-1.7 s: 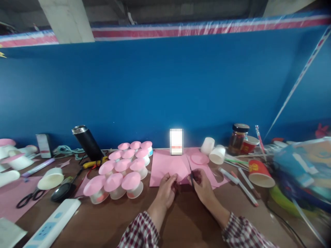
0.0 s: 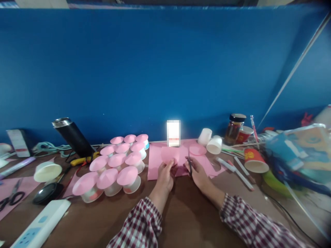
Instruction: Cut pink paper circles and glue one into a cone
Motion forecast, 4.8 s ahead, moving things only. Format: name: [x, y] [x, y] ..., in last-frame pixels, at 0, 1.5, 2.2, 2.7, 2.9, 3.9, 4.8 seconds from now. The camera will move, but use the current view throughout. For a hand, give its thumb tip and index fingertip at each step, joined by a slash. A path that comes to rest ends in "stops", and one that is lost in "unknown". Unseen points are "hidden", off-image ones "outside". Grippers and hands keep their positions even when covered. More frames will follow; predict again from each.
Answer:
black-handled scissors: [190, 164] [186, 196] [187, 196] [186, 196] [195, 195] [185, 164] [183, 168]
pink paper piece for a circle: [171, 155] [165, 157] [164, 155] [162, 155] [162, 156] [169, 155] [169, 157]
left hand: [175, 159]/[172, 161] [166, 157]/[163, 157] [168, 157]/[164, 158] [167, 158]/[164, 158] [167, 158]/[163, 159] [172, 157]/[169, 158] [174, 159]/[173, 162]
right hand: [186, 162]/[184, 158] [197, 205]/[188, 197] [210, 184]/[208, 178] [199, 200]/[191, 197] [211, 200]/[199, 195] [182, 168]/[181, 160] [179, 171]/[175, 166]

